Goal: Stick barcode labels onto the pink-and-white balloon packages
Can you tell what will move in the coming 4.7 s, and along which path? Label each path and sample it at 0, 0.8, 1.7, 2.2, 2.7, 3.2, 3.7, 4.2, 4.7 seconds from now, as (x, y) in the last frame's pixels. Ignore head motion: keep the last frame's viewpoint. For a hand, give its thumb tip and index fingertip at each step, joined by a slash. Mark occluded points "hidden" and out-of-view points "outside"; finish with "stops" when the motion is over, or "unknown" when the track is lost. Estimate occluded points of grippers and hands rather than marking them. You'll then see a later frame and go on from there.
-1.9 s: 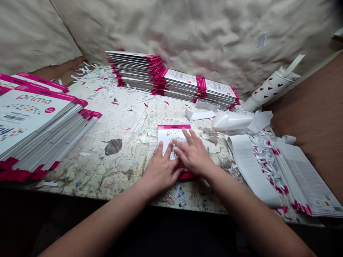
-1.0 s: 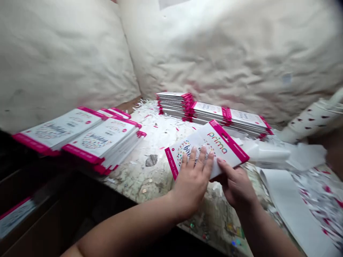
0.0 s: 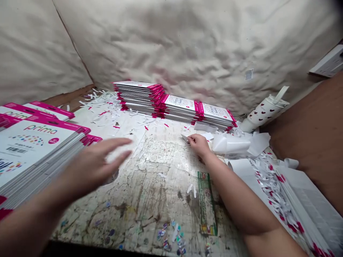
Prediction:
white paper strip: (197, 137) (184, 151) (176, 143) (170, 147) (181, 159) (177, 161) (183, 157) (172, 182) (177, 176)
white paper strip: hidden hidden hidden hidden (156, 141) (148, 148) (171, 136) (167, 135) (167, 135)
right hand: (188, 140)/(187, 140) (180, 157)/(177, 151) (219, 140)/(220, 132) (213, 148)/(214, 142) (196, 167)/(197, 166) (197, 170)/(196, 172) (196, 156)/(197, 139) (213, 178)/(220, 182) (214, 121)/(213, 109)

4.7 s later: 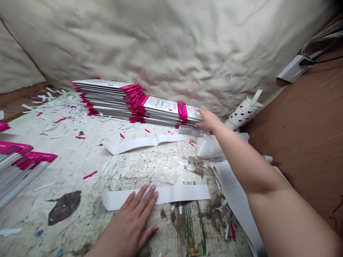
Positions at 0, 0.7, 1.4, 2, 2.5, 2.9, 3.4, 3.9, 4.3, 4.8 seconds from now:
bundle of pink-and-white balloon packages: (195, 113) (195, 106) (195, 242) hidden outside (263, 204) (162, 208) (162, 209) (163, 209) (159, 206)
white paper strip: (158, 195) (158, 191) (162, 197) (165, 203) (165, 203) (165, 203) (126, 196) (125, 193) (122, 205) (120, 204)
left hand: (155, 225)/(162, 195) (157, 219)/(165, 190) (163, 199)/(173, 179) unknown
right hand: (198, 125)/(197, 113) (204, 113)/(199, 106) (228, 232)/(227, 231) outside/(239, 250) (204, 256)/(206, 238) (268, 199)/(264, 183) (167, 194)/(171, 184) (169, 196)/(172, 184) (168, 197)/(171, 183) (165, 191)/(171, 179)

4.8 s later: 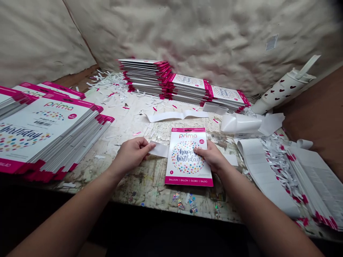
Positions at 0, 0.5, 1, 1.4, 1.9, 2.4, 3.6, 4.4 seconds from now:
white paper strip: (160, 150) (160, 150) (161, 152) (165, 149) (185, 149) (185, 150) (161, 154) (162, 153)
left hand: (157, 144)/(149, 152) (152, 150)/(153, 144) (153, 151)/(154, 148) (166, 152)/(165, 142) (189, 155)/(187, 152) (190, 158)/(188, 152) (151, 158)/(146, 142) (153, 158)/(154, 155)
right hand: (193, 148)/(197, 142) (193, 149)/(198, 144) (193, 149)/(199, 143) (193, 149)/(199, 141) (191, 152)/(192, 151) stops

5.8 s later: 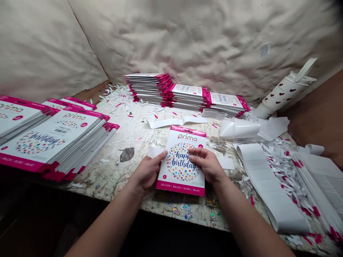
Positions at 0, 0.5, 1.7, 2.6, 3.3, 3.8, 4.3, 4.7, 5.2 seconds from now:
bundle of pink-and-white balloon packages: (183, 160) (129, 145) (196, 159) (191, 163) (185, 164) stops
white paper strip: (156, 151) (93, 149) (170, 149) (163, 158) (216, 158) stops
white paper strip: hidden (177, 148) (161, 118) stops
long white barcode label backing strip: (252, 157) (252, 157) (252, 157) (252, 157) (250, 147) (253, 142) (255, 143) (251, 140) (251, 144)
left hand: (169, 154)/(171, 149) (117, 146)/(125, 140) (185, 156)/(184, 150) (162, 154)/(160, 157) (198, 141)/(197, 137) (254, 124)/(253, 127) (262, 129)/(261, 128) (259, 120)/(256, 120) unknown
right hand: (188, 159)/(188, 152) (195, 150)/(197, 137) unknown

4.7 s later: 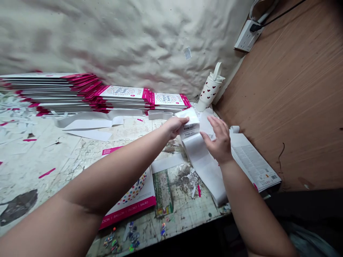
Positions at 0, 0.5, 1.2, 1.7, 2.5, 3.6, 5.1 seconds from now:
bundle of pink-and-white balloon packages: (130, 187) (130, 187) (130, 187) (130, 187) (127, 183) (131, 182) (79, 244)
white paper strip: (166, 163) (166, 163) (93, 191) (109, 172) (131, 167) (127, 174) (93, 220)
long white barcode label backing strip: (192, 137) (191, 141) (189, 147) stops
barcode label sticker: (190, 133) (183, 143) (151, 148) (134, 131) hidden (128, 174) hidden
right hand: (203, 133)/(203, 123) (196, 147)/(196, 133) (170, 166)/(161, 141) (141, 166)/(145, 135) (138, 192)/(128, 168) (132, 169)/(141, 168) (125, 179)/(132, 176)

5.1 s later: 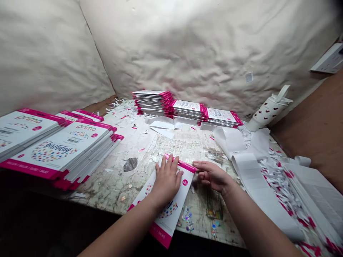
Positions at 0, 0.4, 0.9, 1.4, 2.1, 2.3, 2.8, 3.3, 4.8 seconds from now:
bundle of pink-and-white balloon packages: (162, 198) (162, 161) (49, 149) (58, 144) stops
bundle of pink-and-white balloon packages: (187, 106) (187, 106) (187, 106) (187, 106) (187, 106) (187, 106) (187, 106) (184, 105) (190, 200)
white paper strip: (167, 187) (165, 155) (60, 143) (63, 138) stops
white paper strip: (162, 132) (162, 132) (162, 132) (158, 128) (170, 127) (171, 137) (170, 156) (182, 171) (137, 138)
left hand: (180, 171)/(179, 158) (184, 187)/(183, 160) (83, 147)/(80, 136) (143, 145)/(143, 135) (160, 133)/(162, 129) (169, 142)/(168, 133) (146, 143)/(145, 142) (151, 157)/(150, 154) (172, 139)/(189, 155)
right hand: (193, 167)/(193, 167) (192, 148)/(193, 154) (171, 146)/(171, 148) (162, 129)/(160, 121) (175, 145)/(177, 131) (180, 139)/(176, 138) (206, 178)/(202, 180) (188, 114)/(186, 102) (215, 201)/(204, 199)

